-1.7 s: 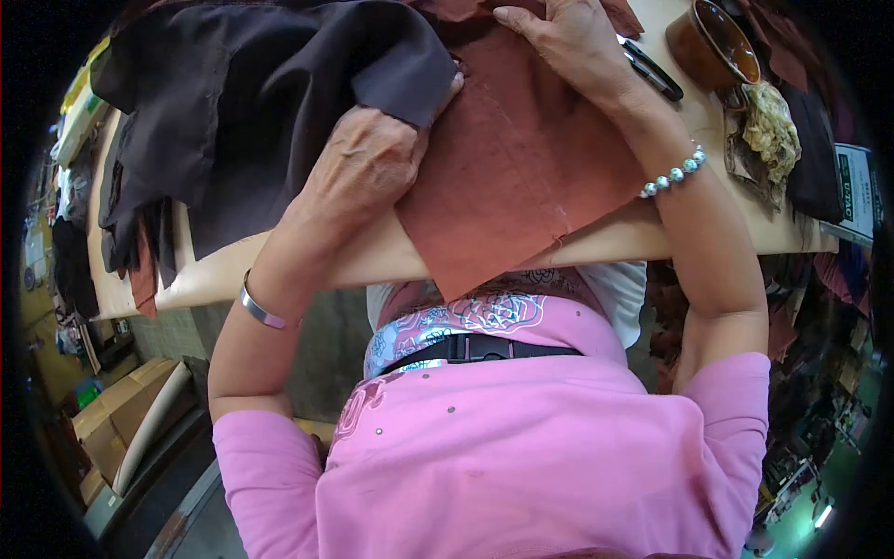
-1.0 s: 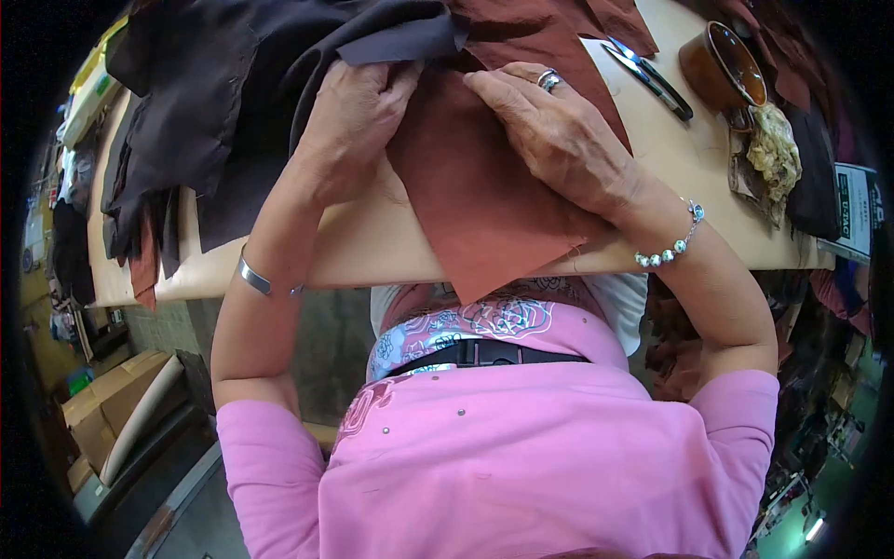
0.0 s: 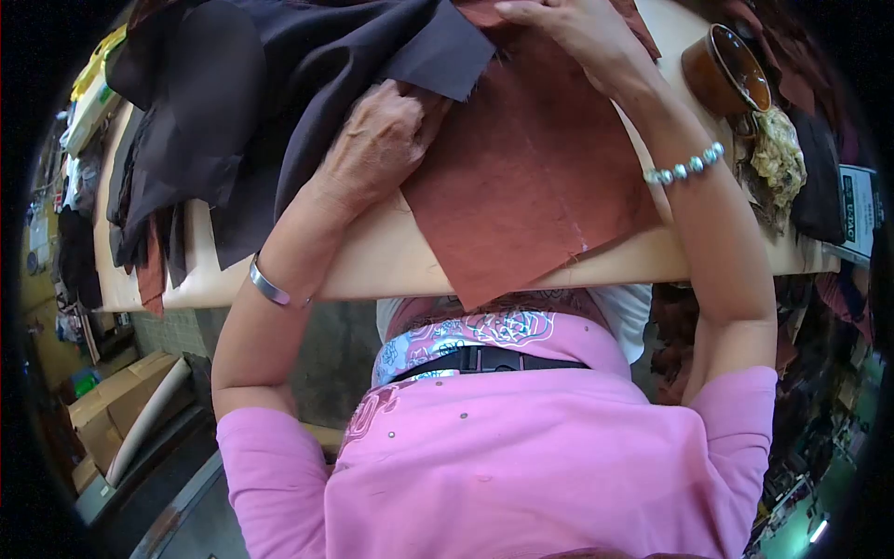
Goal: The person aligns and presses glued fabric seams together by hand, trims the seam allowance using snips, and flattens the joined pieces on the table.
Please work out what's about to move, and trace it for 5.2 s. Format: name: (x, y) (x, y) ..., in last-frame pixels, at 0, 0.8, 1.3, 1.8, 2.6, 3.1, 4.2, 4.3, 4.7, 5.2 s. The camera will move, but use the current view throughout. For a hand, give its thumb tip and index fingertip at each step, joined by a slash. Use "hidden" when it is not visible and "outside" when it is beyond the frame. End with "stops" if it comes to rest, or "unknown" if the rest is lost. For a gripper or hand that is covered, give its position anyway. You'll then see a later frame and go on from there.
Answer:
rust-brown garment with dark lining: (450, 119) (451, 125) (415, 105) (424, 98) (424, 99) (427, 109) (421, 96) (422, 95) (424, 93) (404, 70)
left hand: (439, 112)/(435, 105) (430, 122)/(428, 116) outside outside outside (429, 59)/(416, 39) (406, 25)/(403, 14) (407, 24)/(404, 14) (437, 22)/(405, 7) (401, 17)/outside
right hand: (502, 6)/outside outside (494, 105)/(456, 77) (497, 88)/(451, 64) (494, 87)/(456, 63) (486, 76)/(468, 47) (482, 76)/(456, 58) (479, 75)/(455, 57) (567, 238)/(545, 206) (502, 224)/(455, 201)

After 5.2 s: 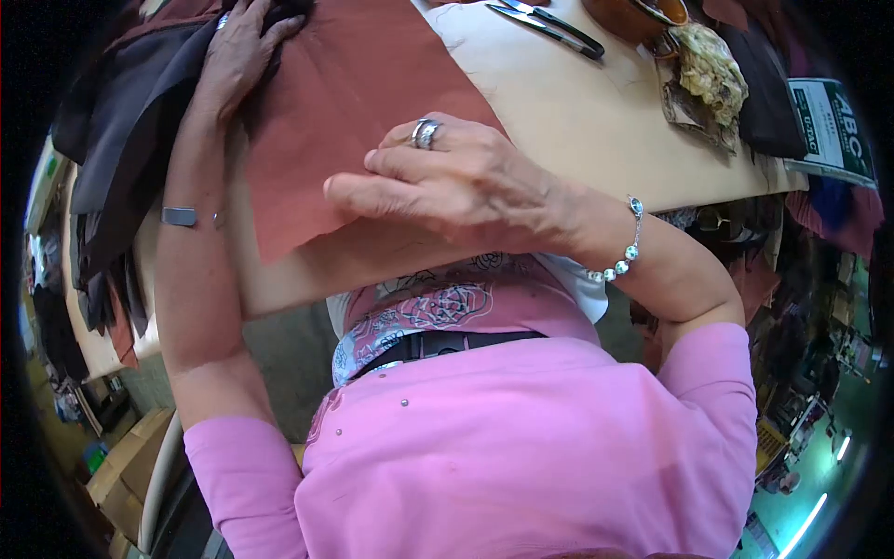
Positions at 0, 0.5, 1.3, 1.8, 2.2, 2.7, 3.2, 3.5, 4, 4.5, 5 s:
rust-brown garment with dark lining: (300, 77) (307, 62) (310, 53) (306, 66) (301, 70) (299, 73) (293, 80) (295, 83) (297, 97) (312, 94) (295, 81)
left hand: (287, 28)/(255, 10) (298, 32)/(270, 16) (271, 30)/(268, 19) (279, 27)/(272, 18) (272, 24)/(264, 28) (273, 26)/(265, 27) (277, 27)/(263, 28) (274, 31)/(261, 31) stops
right hand: (396, 200)/(335, 188) (539, 66)/(508, 14) (674, 47)/(676, 8) (356, 22)/(319, 21) (345, 22)/(305, 18) (340, 26)/(303, 26) (372, 71)/(338, 73) (383, 76)/(327, 66) (412, 124)/(364, 105) (497, 191)/(453, 160) (649, 43)/outside

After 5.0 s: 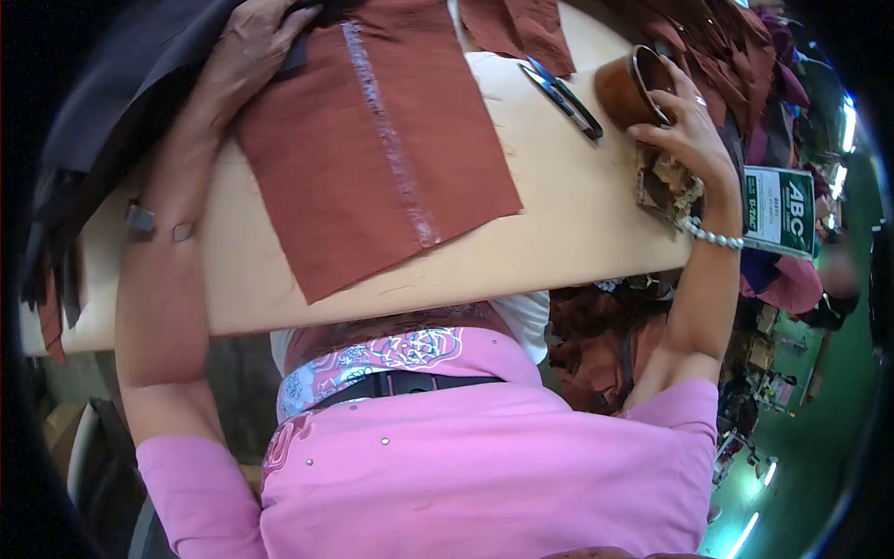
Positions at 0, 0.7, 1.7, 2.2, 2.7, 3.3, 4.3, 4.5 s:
rust-brown garment with dark lining: (314, 77) (315, 63) (309, 74) (307, 73) (310, 84) (322, 96) (291, 43) (259, 19)
left hand: (310, 12)/(306, 6) (313, 11)/outside (314, 13)/(307, 4) (314, 10)/(305, 5) (313, 13)/(308, 6) (314, 12)/(307, 6) (297, 1)/outside (289, 22)/(285, 0)
right hand: (638, 131)/(647, 90) (395, 28)/(345, 15) (406, 88)/(355, 82) (444, 173)/(383, 158) (455, 257)/(418, 223) (464, 253)/(426, 231) (470, 247)/(431, 248) (510, 61)/(478, 24)

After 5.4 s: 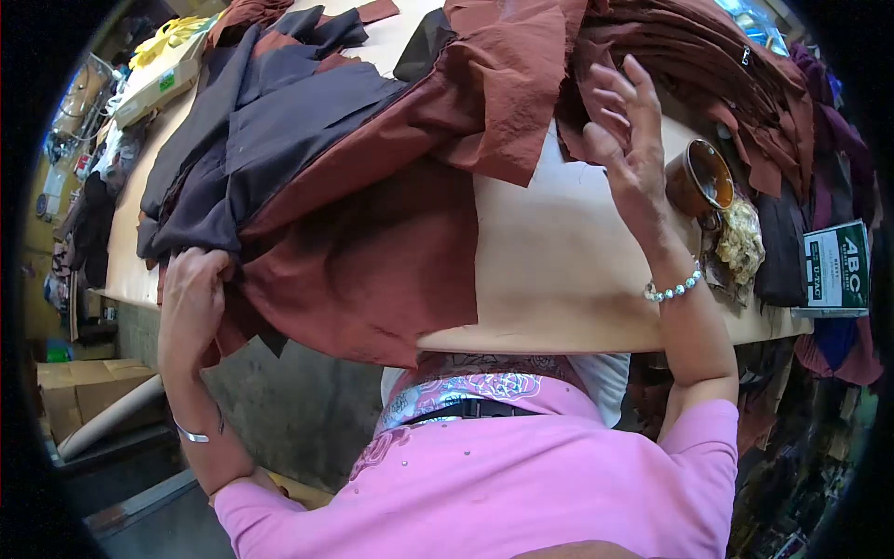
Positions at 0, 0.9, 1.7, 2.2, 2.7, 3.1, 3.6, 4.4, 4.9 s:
rust-brown garment with dark lining: (356, 161) (365, 173) (400, 117) (406, 179) (396, 205) (417, 204) (428, 200) (430, 210) (434, 209)
left hand: (211, 278)/(221, 269) (246, 87)/(245, 55) (204, 139)/(229, 101) (316, 270)/(341, 193) (365, 196)/(347, 149) (490, 240)/(506, 218) (491, 241)/(498, 214) (539, 254)/(550, 233) (541, 255)/(546, 238)
right hand: (589, 129)/(624, 59) (500, 272)/(450, 230) (566, 105)/(544, 41) (531, 188)/(518, 124) (563, 208)/(539, 149) (566, 191)/(557, 140) stops

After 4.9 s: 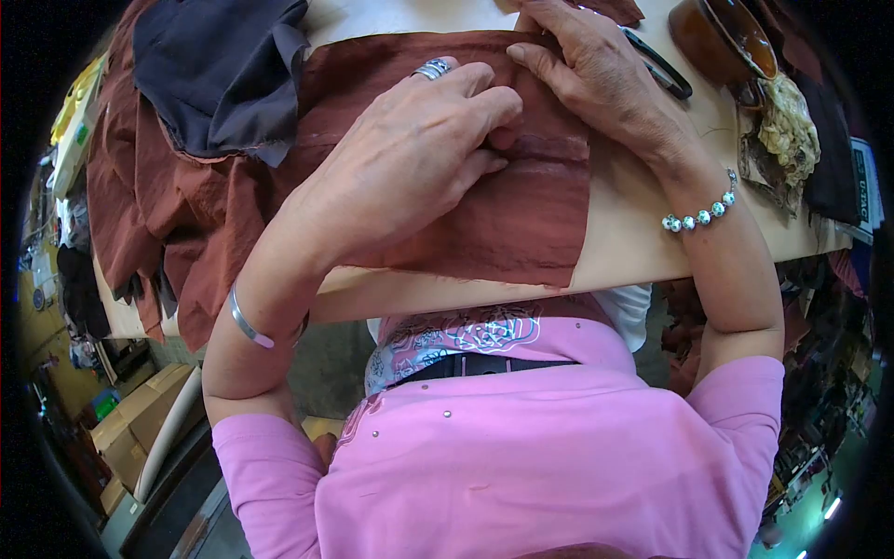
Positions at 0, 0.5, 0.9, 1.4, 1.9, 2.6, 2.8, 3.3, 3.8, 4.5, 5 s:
left hand: (490, 158)/(490, 132) (494, 151)/(492, 130) (485, 159)/(498, 137) (511, 163)/(549, 146) (476, 155)/(498, 131) (449, 165)/(486, 141) (432, 151)/(466, 124) (417, 139)/(431, 128) (368, 146)/(390, 125) (337, 149)/(354, 132) (325, 145)/(336, 129)
right hand: (520, 51)/outside (521, 50)/outside (511, 48)/outside (509, 50)/outside (507, 49)/outside (511, 41)/outside (520, 36)/outside (518, 33)/outside (517, 32)/outside (521, 29)/outside (529, 30)/outside

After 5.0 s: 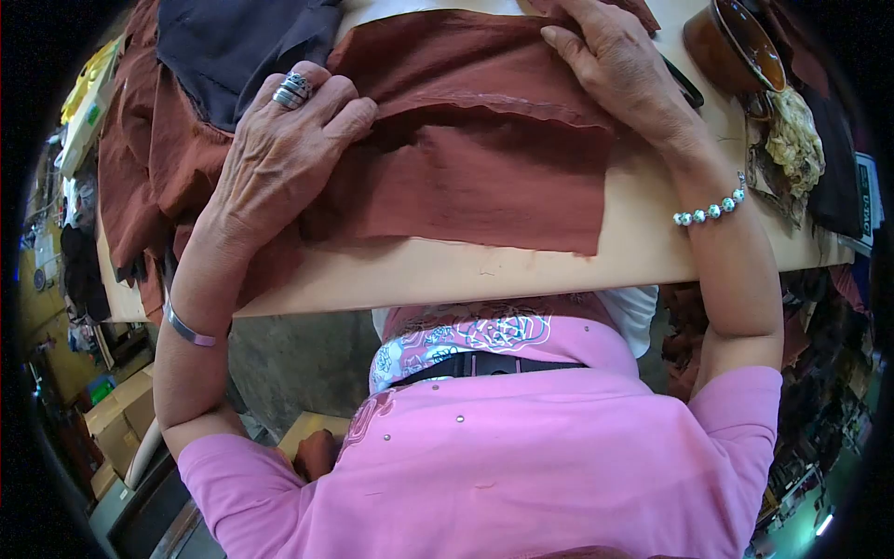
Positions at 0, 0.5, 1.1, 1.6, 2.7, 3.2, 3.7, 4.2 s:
rust-brown garment with dark lining: (328, 129) (339, 139) (322, 144) (322, 153) (314, 160) (308, 160) (307, 160) (301, 156)
black and blue thread snips: (679, 81) (679, 81) (631, 45) (465, 20) (339, 131) (324, 124) (326, 108) (382, 108)
left hand: (347, 132)/(360, 116) (350, 148)/(370, 142) (337, 158)/(331, 101) (338, 162)/(335, 133) (339, 169)/(314, 139) (338, 164)/(298, 139) (337, 164)/(299, 142) (268, 131)/(260, 127)
right hand: (552, 34)/outside (561, 39)/outside (655, 74)/(630, 12) (524, 39)/outside (398, 137)/(342, 94) (387, 133)/(329, 94) (389, 124)/(343, 89) (420, 139)/(396, 81)

